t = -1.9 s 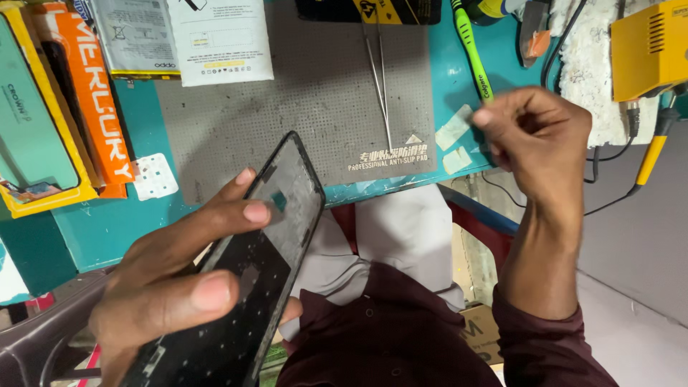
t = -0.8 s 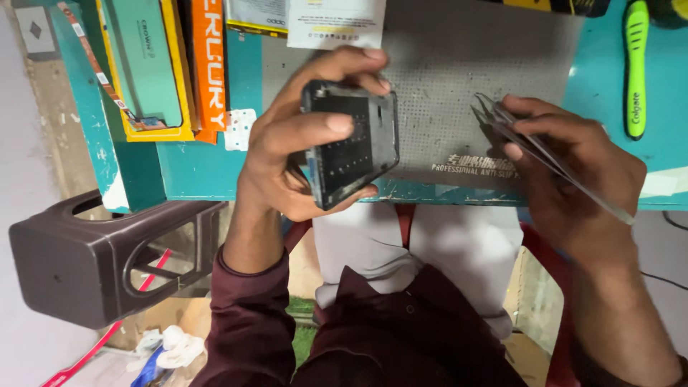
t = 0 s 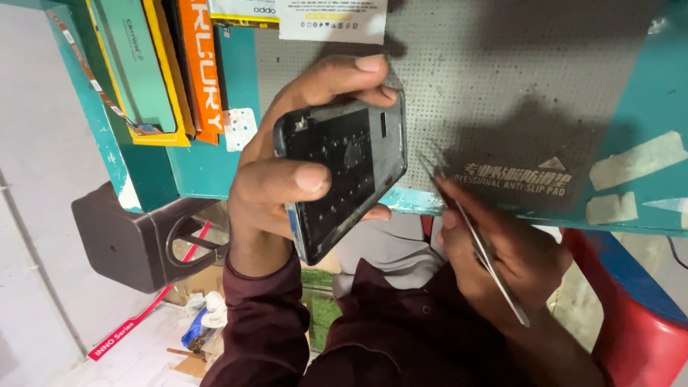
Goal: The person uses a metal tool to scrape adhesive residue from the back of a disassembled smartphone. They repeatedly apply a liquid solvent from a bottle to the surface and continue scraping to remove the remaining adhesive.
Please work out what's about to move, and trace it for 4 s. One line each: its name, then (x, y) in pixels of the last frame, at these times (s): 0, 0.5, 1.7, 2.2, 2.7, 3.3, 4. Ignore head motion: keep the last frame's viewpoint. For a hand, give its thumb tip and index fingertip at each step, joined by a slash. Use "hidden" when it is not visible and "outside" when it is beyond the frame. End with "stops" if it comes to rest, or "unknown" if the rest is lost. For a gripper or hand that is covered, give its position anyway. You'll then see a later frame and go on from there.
black disassembled smartphone: (342, 169) (347, 172) (354, 166) (354, 162) (350, 162) (350, 163) (357, 165)
curved metal tweezers: (477, 241) (465, 234) (463, 226) (476, 209) (479, 188) (476, 208) (470, 204)
left hand: (389, 222)/(328, 137) (323, 193)/(381, 73) (401, 218)/(345, 175) (399, 221)/(347, 168) (399, 215)/(340, 162) (399, 221)/(338, 164) (401, 220)/(344, 162)
right hand: (446, 210)/(456, 178) (434, 212)/(445, 182) (434, 197)/(443, 166) (444, 179)/(440, 154) (448, 167)/(442, 141) (446, 178)/(441, 155) (441, 175)/(447, 145)

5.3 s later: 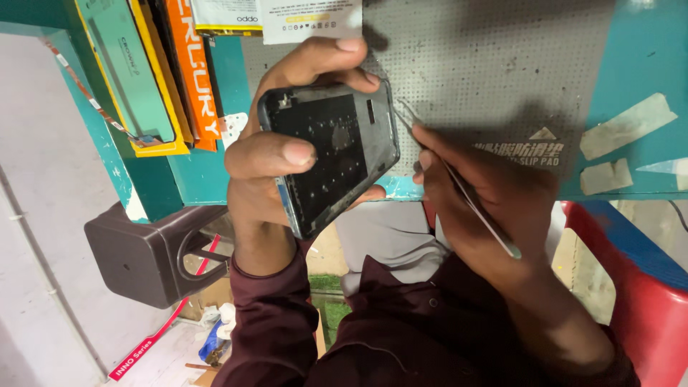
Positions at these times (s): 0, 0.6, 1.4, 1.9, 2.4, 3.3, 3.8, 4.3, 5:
black disassembled smartphone: (330, 152) (330, 152) (328, 153) (328, 155) (326, 152) (321, 157) (318, 158) (309, 164) (307, 164)
curved metal tweezers: (459, 181) (467, 148) (470, 138) (468, 140) (468, 142) (470, 210) (524, 168) (634, 155) outside
left hand: (387, 205)/(308, 146) (388, 204)/(312, 150) (388, 204)/(308, 152) (386, 204)/(307, 154) (383, 198)/(304, 142) (381, 195)/(299, 153) (375, 199)/(311, 155) (368, 199)/(292, 158) (366, 200)/(293, 162)
right hand: (422, 151)/(418, 121) (428, 130)/(426, 99) (433, 121)/(431, 93) (433, 124)/(430, 97) (431, 127)/(430, 100) (449, 183)/(444, 154) (464, 152)/(465, 141) (547, 139)/(545, 134) (637, 160)/(621, 168)

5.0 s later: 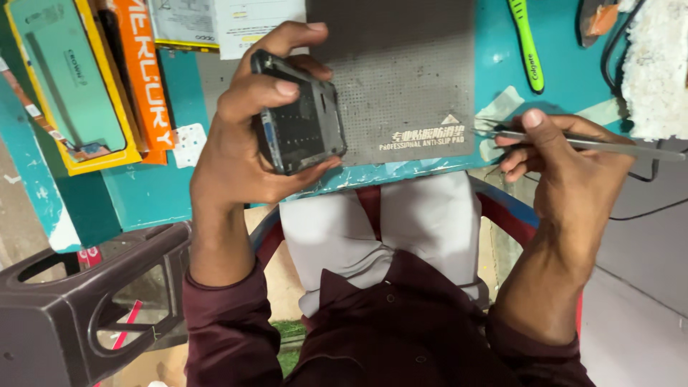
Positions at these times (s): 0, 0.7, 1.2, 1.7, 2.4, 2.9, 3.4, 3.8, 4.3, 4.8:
black disassembled smartphone: (300, 116) (294, 129) (286, 141) (333, 123) (328, 128) (313, 124) (343, 112) (347, 103) (355, 102) (356, 100)
curved metal tweezers: (578, 141) (588, 121) (559, 114) (556, 99) (601, 103) (492, 111) (417, 56) (443, 34) (445, 31) (444, 64)
left hand: (345, 162)/(304, 90) (336, 166)/(285, 101) (334, 167)/(290, 96) (361, 165)/(350, 82) (364, 164)/(341, 86) (362, 154)/(319, 86) (381, 157)/(345, 87) (386, 152)/(360, 77) (392, 143)/(364, 73) (394, 142)/(366, 72)
right hand: (529, 110)/(520, 122) (536, 107)/(531, 121) (507, 102)/(504, 107) (501, 88)/(503, 104) (549, 71)/(542, 93) (435, 104)/(443, 82) (388, 74)/(403, 56) (385, 72)/(401, 54) (385, 71)/(403, 53) (389, 108)/(402, 92)

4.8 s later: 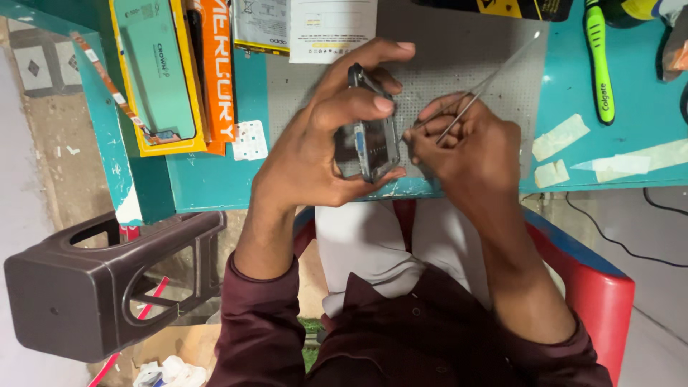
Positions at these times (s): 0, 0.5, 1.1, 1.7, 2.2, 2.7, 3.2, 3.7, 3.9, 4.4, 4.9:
black disassembled smartphone: (373, 129) (375, 127) (379, 129) (381, 183) (395, 116) (399, 123) (391, 121) stops
curved metal tweezers: (473, 94) (481, 101) (480, 107) (462, 129) (482, 247) (448, 261) (422, 268) (529, 26) (510, 1) outside outside
left hand: (409, 173)/(385, 106) (410, 178)/(390, 110) (412, 178)/(392, 112) (379, 228)/(395, 145) (417, 149)/(441, 144) (402, 193)/(368, 55) (389, 231)/(402, 59) (393, 226)/(366, 39) stops
right hand: (410, 132)/(425, 117) (415, 137)/(429, 122) (416, 143)/(428, 129) (423, 141)/(437, 131) (409, 234)/(413, 215) (413, 205)/(422, 196) (395, 215)/(401, 212) (461, 47)/(485, 18) (434, 27)/(453, 7) (422, 26)/(449, 8) (419, 26)/(446, 7)

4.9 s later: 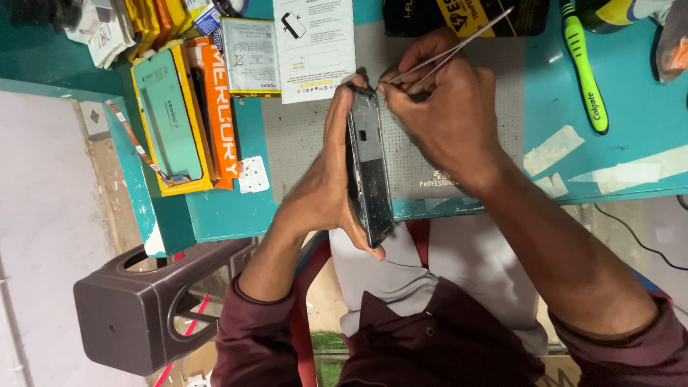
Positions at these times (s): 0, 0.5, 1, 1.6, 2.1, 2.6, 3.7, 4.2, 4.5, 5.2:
black disassembled smartphone: (370, 164) (370, 165) (371, 165) (368, 164) (368, 163) (370, 165) (369, 171) (378, 147) (384, 135) (384, 128)
curved metal tweezers: (446, 53) (444, 56) (444, 58) (439, 48) (439, 43) (416, 53) (436, 100) (448, 84) (450, 75) (455, 115)
left hand: (378, 261)/(338, 100) (382, 261)/(338, 100) (381, 261)/(338, 98) (380, 257)/(340, 94) (384, 255)/(335, 88) (380, 259)/(335, 88) (384, 258)/(336, 90) (394, 229)/(350, 66) (399, 222)/(355, 60) (400, 215)/(360, 49)
right hand: (385, 83)/(406, 66) (384, 84)/(407, 68) (385, 84)/(406, 69) (382, 86)/(402, 65) (383, 80)/(402, 60) (380, 81)/(401, 59) (386, 140)/(404, 124) (395, 133)/(413, 119) (399, 128)/(415, 111) (406, 155)/(425, 141)

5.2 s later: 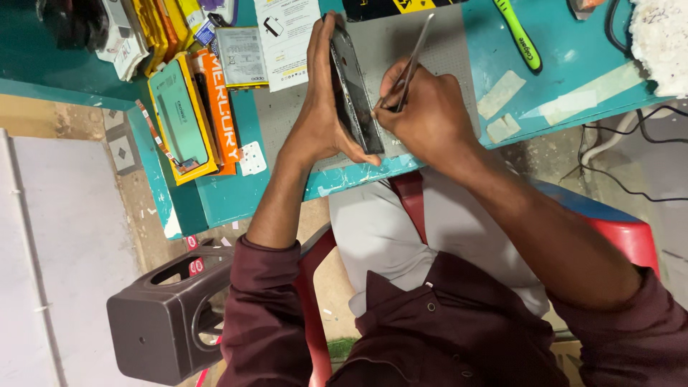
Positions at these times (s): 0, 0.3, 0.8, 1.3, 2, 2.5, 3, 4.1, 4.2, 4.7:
curved metal tweezers: (410, 67) (441, 71) (429, 72) (430, 72) (435, 76) (437, 75) (433, 78) (429, 74) stops
left hand: (383, 168)/(326, 24) (381, 172)/(327, 26) (382, 176)/(326, 33) (382, 179)/(325, 37) (381, 174)/(328, 39) (378, 175)/(327, 41) stops
right hand: (377, 109)/(390, 93) (390, 107)/(405, 92) (385, 106)/(398, 88) (386, 107)/(397, 91) (389, 109)/(395, 99) stops

